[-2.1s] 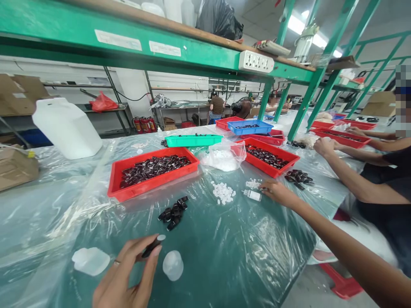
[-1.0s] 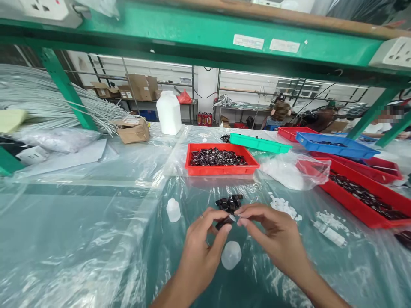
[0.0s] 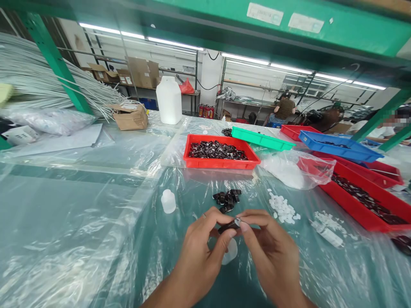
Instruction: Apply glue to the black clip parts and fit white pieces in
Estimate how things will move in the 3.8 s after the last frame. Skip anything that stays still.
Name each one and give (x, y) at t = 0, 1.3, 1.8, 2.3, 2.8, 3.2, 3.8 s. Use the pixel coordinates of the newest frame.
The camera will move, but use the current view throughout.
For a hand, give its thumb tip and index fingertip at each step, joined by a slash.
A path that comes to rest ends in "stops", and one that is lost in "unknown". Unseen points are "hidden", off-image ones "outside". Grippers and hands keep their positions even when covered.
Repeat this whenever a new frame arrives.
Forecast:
black clip part: (228, 226) (215, 159) hidden hidden hidden hidden hidden
black clip part: hidden hidden hidden (231, 224) (214, 215) (222, 217) (222, 221)
translucent glue squeeze bottle: (230, 251) (230, 251) (230, 251) (230, 251) (226, 251) (248, 225) (259, 226)
left hand: (232, 227)/(236, 231) (226, 159)/(222, 158) (213, 196)/(208, 197) (231, 233)/(240, 212) (216, 216)/(224, 213) (220, 220)/(229, 216) (221, 222)/(229, 215)
right hand: (243, 225)/(239, 225) (266, 193)/(261, 185) (230, 208)/(229, 202) (232, 227)/(232, 225) (236, 266)/(226, 239) (248, 234)/(243, 214) (262, 234)/(256, 209)

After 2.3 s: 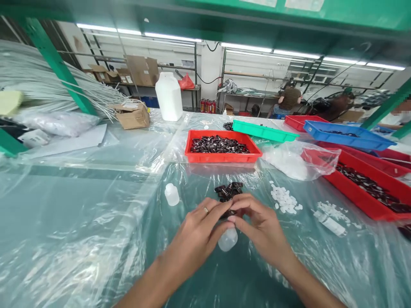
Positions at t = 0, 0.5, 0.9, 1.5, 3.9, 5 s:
black clip part: (228, 214) (213, 206) (220, 208) (220, 211) (232, 222) (228, 223)
translucent glue squeeze bottle: (227, 239) (226, 239) (245, 214) (256, 215) hidden hidden
left hand: (229, 222)/(237, 202) (215, 207)/(222, 204) (219, 211)/(227, 206) (220, 212)/(227, 205) (221, 220)/(236, 216) (220, 224)/(230, 218)
right hand: (229, 216)/(229, 214) (235, 252)/(225, 228) (245, 223)/(240, 205) (258, 222)/(253, 199) unknown

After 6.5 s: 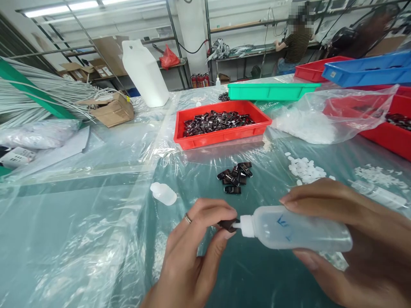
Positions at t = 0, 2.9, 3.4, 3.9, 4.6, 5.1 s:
black clip part: (228, 224) hidden (239, 234) (232, 227) (199, 189) (206, 202)
translucent glue squeeze bottle: (297, 229) hidden hidden hidden (241, 249) (239, 252)

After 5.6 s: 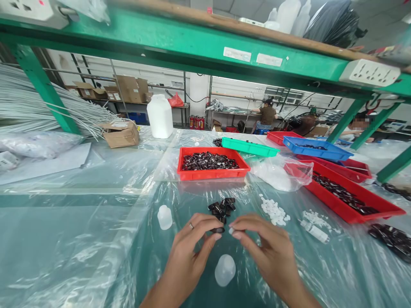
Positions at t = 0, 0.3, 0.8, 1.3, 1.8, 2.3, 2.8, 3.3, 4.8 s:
black clip part: (218, 230) (212, 230) (212, 235) (206, 218) (206, 216) (214, 224) (215, 228) (218, 229) hidden
white oval piece: (231, 231) (218, 227) (219, 230) (210, 213) (210, 211) (219, 220) (220, 225) (222, 226) hidden
left hand: (216, 234)/(225, 232) (216, 232)/(224, 230) (214, 234)/(224, 234) (209, 223)/(212, 210) (211, 221)/(213, 213) (214, 227)/(220, 215) (217, 231)/(224, 224) (219, 234)/(226, 229) (224, 155)/(218, 150)
right hand: (236, 231)/(233, 230) (224, 228)/(219, 228) (226, 235)/(218, 232) (247, 222)/(238, 207) (310, 220)/(310, 217) (292, 211)/(293, 212) (230, 225)/(226, 225) (232, 233)/(225, 230) (251, 213)/(242, 205)

